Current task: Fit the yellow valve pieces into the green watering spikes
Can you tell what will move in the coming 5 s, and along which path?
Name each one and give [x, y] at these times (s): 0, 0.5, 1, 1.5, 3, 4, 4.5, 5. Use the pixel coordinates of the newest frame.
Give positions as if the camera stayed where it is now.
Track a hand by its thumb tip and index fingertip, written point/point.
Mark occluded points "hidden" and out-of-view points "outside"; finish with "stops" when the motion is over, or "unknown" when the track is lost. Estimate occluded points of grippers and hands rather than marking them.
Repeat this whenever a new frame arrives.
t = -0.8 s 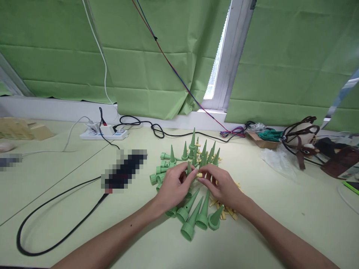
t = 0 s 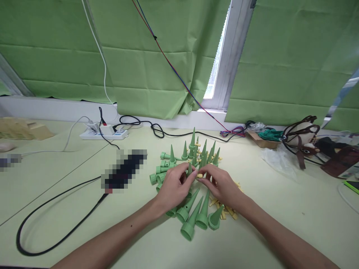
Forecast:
right hand: [201, 179]/[198, 176] [199, 179]/[197, 177] [200, 179]/[199, 179] [200, 180]/[198, 178] [201, 179]/[201, 182] [200, 179]/[199, 178] [202, 180]/[204, 184] [200, 180]/[207, 188]

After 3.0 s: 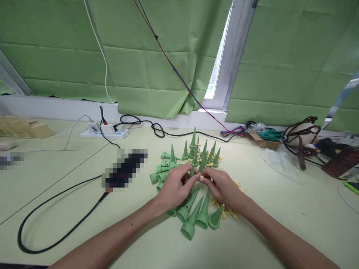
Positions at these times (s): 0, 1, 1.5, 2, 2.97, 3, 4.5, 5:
green watering spike: [192, 173] [191, 172] [192, 172] [192, 172] [190, 169] [190, 169] [195, 176] [198, 180]
left hand: [200, 174]/[198, 178] [200, 173]/[197, 177] [200, 175]/[198, 179] [200, 175]/[197, 179] [196, 168]/[195, 178] [196, 167]/[195, 177] [201, 176]/[208, 168] [199, 182]/[210, 165]
right hand: [202, 178]/[202, 182] [200, 179]/[199, 178] [202, 179]/[205, 184] [201, 180]/[208, 188] [200, 180]/[208, 188] [199, 181]/[208, 188] [200, 181]/[198, 179] [203, 180]/[199, 183]

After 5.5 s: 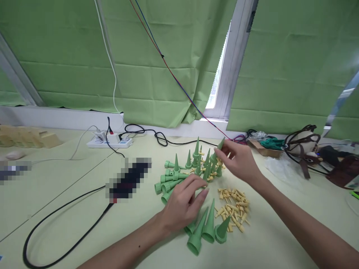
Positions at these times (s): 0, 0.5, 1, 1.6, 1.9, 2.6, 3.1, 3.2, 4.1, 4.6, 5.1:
green watering spike: [218, 152] [204, 137] [203, 144] stops
yellow valve piece: hidden [204, 141] [202, 149] stops
green watering spike: hidden hidden hidden hidden hidden [187, 176] [189, 171] [189, 169] [204, 185] stops
left hand: [204, 192]/[210, 188] [207, 194]/[210, 198] [209, 198]/[210, 202] [201, 185]/[205, 187] [187, 170]/[190, 168] [180, 178]/[184, 179] [180, 176]/[184, 175] [181, 174]/[184, 172] [207, 184]/[201, 187] [206, 180]/[203, 185] [205, 180]/[204, 183]
right hand: [217, 150]/[222, 156] [203, 135]/[207, 140] [201, 144]/[206, 149] [205, 141]/[206, 140] [221, 150]/[218, 153] [217, 177]/[216, 182] [218, 175]/[219, 183] [219, 174]/[220, 183] [218, 187]/[226, 191] stops

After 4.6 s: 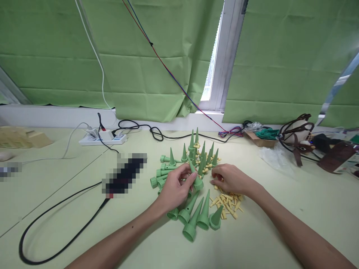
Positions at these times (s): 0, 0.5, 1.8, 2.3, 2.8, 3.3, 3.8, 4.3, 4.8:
green watering spike: [196, 177] [195, 176] [194, 181] [187, 181] [192, 185] [195, 187] [195, 187] [194, 182] [189, 181]
yellow valve piece: hidden [213, 179] [206, 172] [207, 171] [204, 173] [204, 173] [202, 175] [205, 172] [205, 172]
left hand: [199, 173]/[196, 178] [198, 172]/[197, 175] [196, 181]/[195, 182] [196, 176]/[192, 179] [201, 183]/[202, 181] [197, 179]/[202, 178] [197, 178]/[202, 177] [192, 173]/[194, 173] [197, 179]/[196, 177]
right hand: [213, 181]/[219, 182] [214, 178]/[218, 182] [209, 173]/[209, 176] [210, 172]/[208, 173] [208, 175]/[205, 177] [209, 174]/[204, 174] [206, 176]/[204, 177] [208, 173]/[208, 176] [208, 173]/[207, 175]

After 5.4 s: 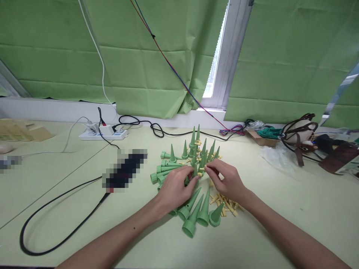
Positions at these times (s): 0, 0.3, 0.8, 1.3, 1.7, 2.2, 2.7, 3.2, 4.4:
green watering spike: [190, 177] [194, 171] [194, 169] [195, 169] [196, 170] [198, 173] [199, 174] [202, 172] [202, 176]
left hand: [198, 176]/[192, 183] [197, 172]/[188, 180] [198, 172]/[190, 179] [198, 173]/[192, 180] [199, 175]/[198, 176] [200, 178]/[201, 174] [198, 180]/[203, 170] [196, 169]/[195, 185] [204, 179]/[197, 185]

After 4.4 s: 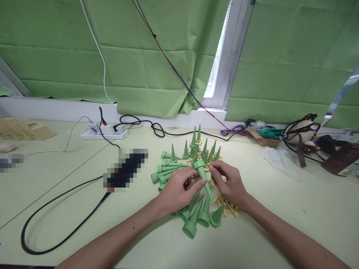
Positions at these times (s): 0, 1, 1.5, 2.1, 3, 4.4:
green watering spike: [203, 176] [201, 172] [201, 182] [200, 173] [200, 168] [205, 170]
left hand: [206, 179]/[198, 186] [201, 179]/[200, 183] [191, 179]/[204, 174] [194, 177]/[198, 165] [203, 181]/[198, 180] [199, 177]/[197, 173]
right hand: [212, 169]/[210, 173] [210, 171]/[207, 176] [207, 173]/[206, 180] [210, 170]/[208, 177] [211, 170]/[209, 176] [214, 168]/[211, 173]

